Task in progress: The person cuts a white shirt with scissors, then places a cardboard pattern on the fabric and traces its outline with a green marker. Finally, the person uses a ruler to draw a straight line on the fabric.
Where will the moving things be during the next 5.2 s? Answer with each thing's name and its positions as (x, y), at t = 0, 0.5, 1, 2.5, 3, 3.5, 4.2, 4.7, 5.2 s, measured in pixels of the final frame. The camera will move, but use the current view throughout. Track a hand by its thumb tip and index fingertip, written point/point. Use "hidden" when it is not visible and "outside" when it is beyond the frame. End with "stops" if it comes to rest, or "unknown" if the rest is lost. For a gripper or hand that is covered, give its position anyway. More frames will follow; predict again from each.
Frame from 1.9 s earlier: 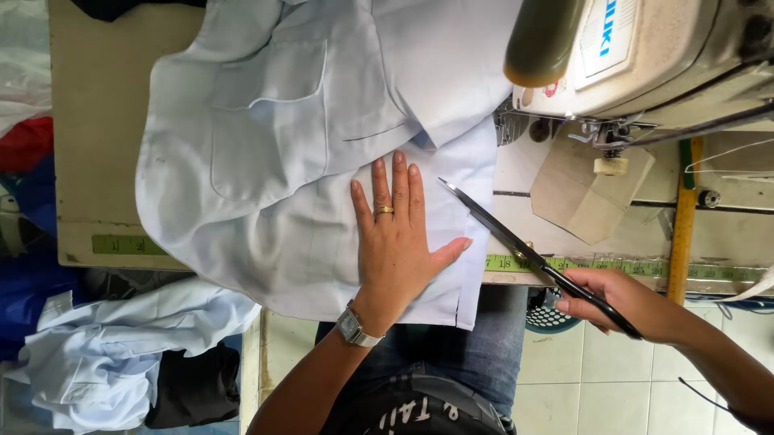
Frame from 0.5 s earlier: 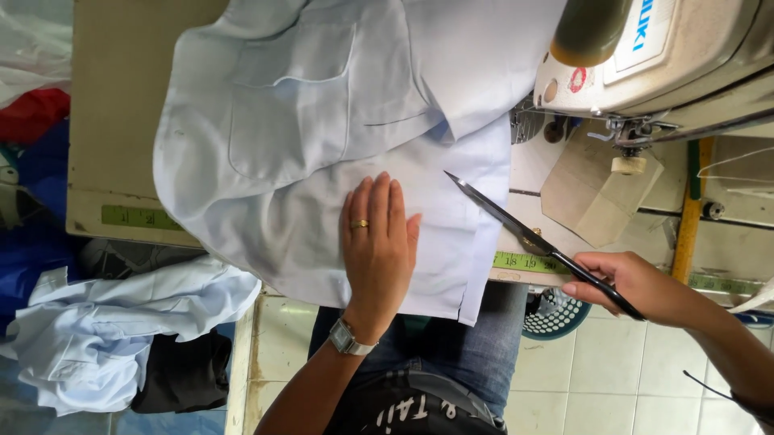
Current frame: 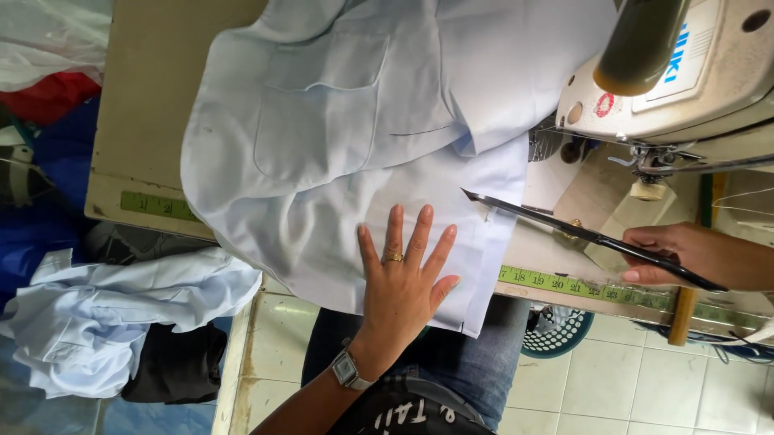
black tailor's scissors: (578, 231) (557, 218) (539, 214) (522, 205) (506, 202) (491, 201) (490, 202) (482, 203) (470, 199)
white shirt with pocket and marked lines: (375, 163) (367, 165) (367, 162) (368, 164) (366, 163) (362, 161) (354, 164) stops
left hand: (462, 277)/(456, 226) (386, 214)/(379, 195) (394, 223)/(342, 177) (392, 226)/(337, 178) (390, 227)/(325, 179) (386, 228)/(322, 178) (348, 213)/(307, 182) (356, 216)/(301, 179) (355, 216)/(296, 181)
right hand: (623, 279)/(620, 237) (598, 260)/(624, 254) (582, 255)/(604, 252) (564, 240)/(591, 237) (546, 241)/(568, 239) (531, 240)/(541, 240) (530, 242)/(537, 241) (518, 239)/(536, 241) (503, 234)/(516, 236)

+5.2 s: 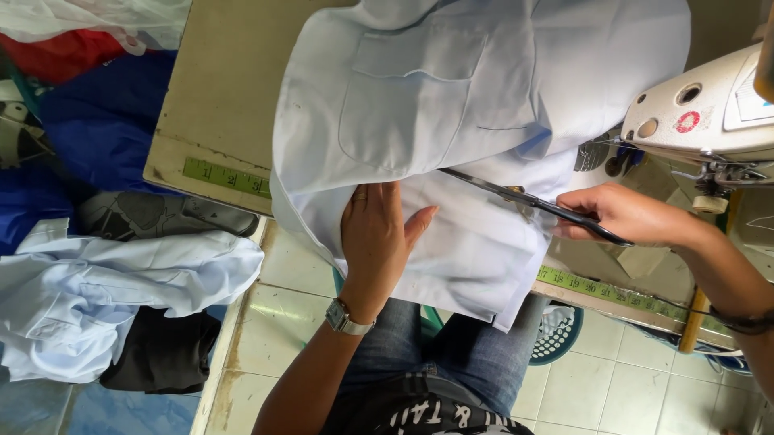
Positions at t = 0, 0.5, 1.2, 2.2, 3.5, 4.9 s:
black tailor's scissors: (528, 199) (541, 212) (635, 327) (618, 290) (589, 262) (563, 259)
white shirt with pocket and marked lines: (447, 153) (458, 162) (475, 164) (463, 173) (460, 145) (458, 150)
left hand: (438, 201)/(394, 161) (440, 206)/(398, 176) (515, 206)/(503, 173) (485, 256)/(503, 211) (456, 241)/(488, 198) (451, 221)/(489, 198)
right hand: (560, 234)/(570, 237) (583, 257)/(601, 259) (663, 386)/(660, 371) (663, 340)/(676, 323) (648, 294)/(644, 291) (624, 278)/(622, 288)

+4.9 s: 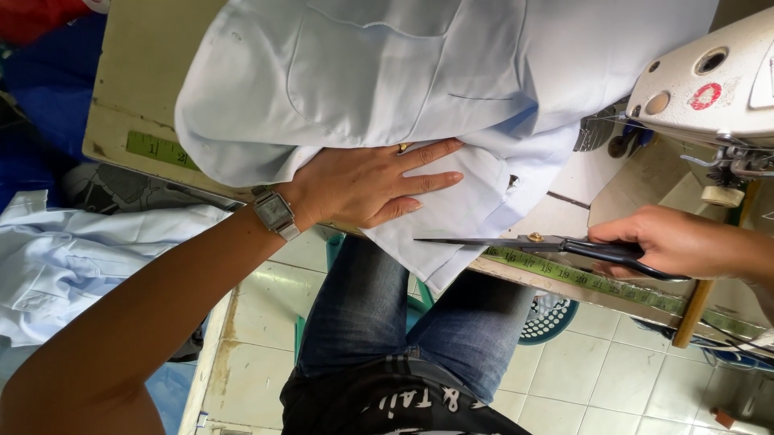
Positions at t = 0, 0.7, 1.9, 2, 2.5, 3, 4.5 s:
black tailor's scissors: (547, 244) (531, 275) (495, 308) (494, 308) (499, 307) (503, 297) (535, 259)
white shirt with pocket and marked lines: (417, 121) (411, 126) (402, 133) (403, 132) (405, 135) (402, 134) (397, 131)
left hand: (416, 202)/(460, 176) (381, 226)/(400, 213) (400, 273)/(401, 276) (400, 273)/(399, 276) (398, 274)/(398, 278) (396, 272)/(395, 278) (392, 269)/(390, 277)
right hand: (611, 267)/(607, 278) (572, 322)/(585, 320) (510, 360)/(529, 365) (510, 360)/(530, 364) (519, 367)/(529, 368) (530, 352)/(532, 350) (591, 281)/(585, 297)

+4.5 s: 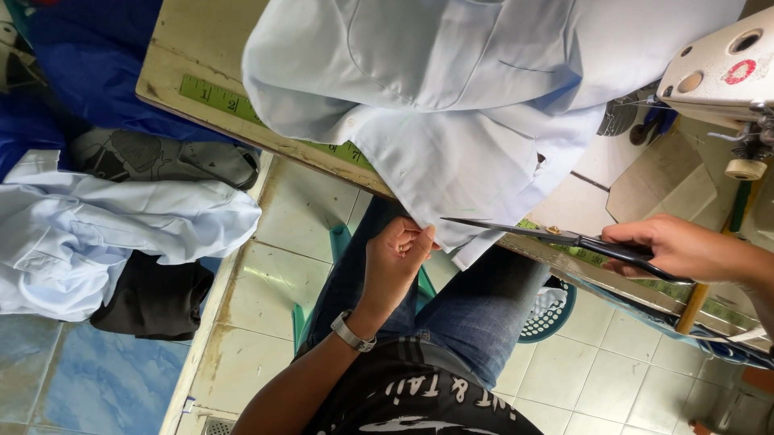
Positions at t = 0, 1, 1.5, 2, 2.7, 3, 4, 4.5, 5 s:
black tailor's scissors: (561, 238) (514, 280) (504, 280) (501, 273) (501, 263) (505, 263) (501, 269) stops
left hand: (434, 232)/(430, 241) (440, 237)/(435, 246) (441, 241)/(436, 249) (443, 244)/(442, 246) (437, 242)/(435, 245) (418, 223)/(418, 233) (399, 218)/(406, 218) (403, 225)/(409, 223) (394, 222)/(403, 218)
right hand: (616, 259)/(609, 274) (533, 334)/(541, 339) (518, 334)/(531, 337) (516, 326)/(532, 328) (518, 314)/(536, 319) (525, 316)/(544, 316) (523, 316)/(539, 318) (528, 315)/(539, 319) (528, 315)/(545, 319)

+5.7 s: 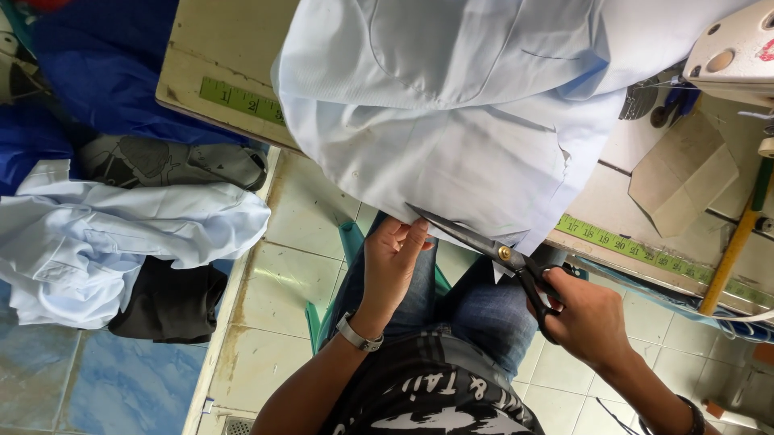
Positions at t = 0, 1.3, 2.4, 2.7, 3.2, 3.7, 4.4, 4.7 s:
black tailor's scissors: (505, 254) (494, 250) (608, 265) (612, 225) (672, 193) (613, 246) (524, 300) (583, 276)
white shirt with pocket and marked lines: (474, 97) (479, 100) (590, 114) (538, 81) (561, 69) (575, 73) (554, 76) (554, 80)
left hand: (425, 224)/(429, 229) (446, 237)/(446, 246) (577, 161)/(604, 148) (522, 114)/(538, 59) (556, 94)/(580, 39) (495, 104)/(511, 79) (544, 126)/(567, 77) (569, 132)/(579, 108)
right hand: (533, 296)/(556, 302) (523, 296)/(546, 301) (597, 319)/(602, 352) (603, 272)/(593, 286) (642, 242)/(634, 255) (602, 291)/(585, 309) (530, 352)/(528, 371) (581, 333)/(554, 347)

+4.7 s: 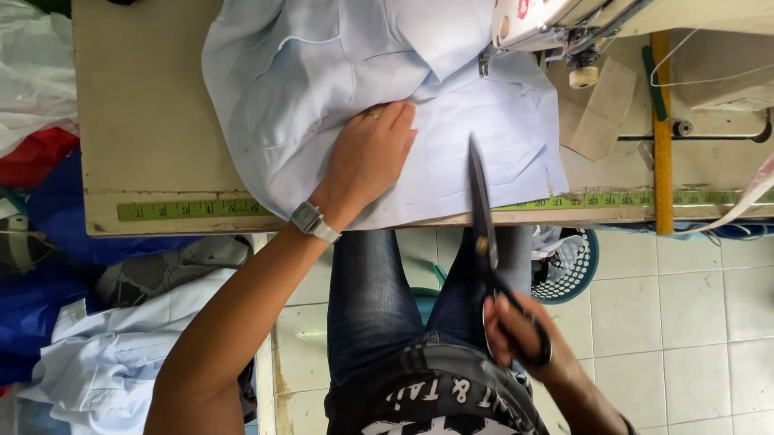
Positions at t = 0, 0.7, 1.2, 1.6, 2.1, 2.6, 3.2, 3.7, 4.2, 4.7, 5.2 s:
black tailor's scissors: (485, 248) (516, 221) (511, 231) (460, 316) (446, 297) (436, 291) (435, 296) (433, 291) (423, 276) (414, 256) (404, 233)
white shirt with pocket and marked lines: (377, 97) (392, 94) (391, 100) (383, 108) (377, 107) (368, 106) (366, 111) (365, 111) stops
left hand: (414, 131)/(411, 109) (454, 145)/(443, 91) (392, 140)/(391, 154) (400, 180)/(394, 136) (387, 178)/(378, 132) (383, 174)/(374, 130) (381, 174)/(372, 130) (379, 176)/(370, 131) stops
right hand: (496, 301)/(485, 321) (518, 261)/(497, 282) (510, 276)/(497, 297) (477, 363)/(474, 386) (452, 350)/(461, 368) (432, 344)/(440, 361) (428, 347)/(436, 365) (424, 346)/(433, 359) (414, 329)/(425, 348) (406, 307)/(420, 330) (396, 285)/(417, 312)

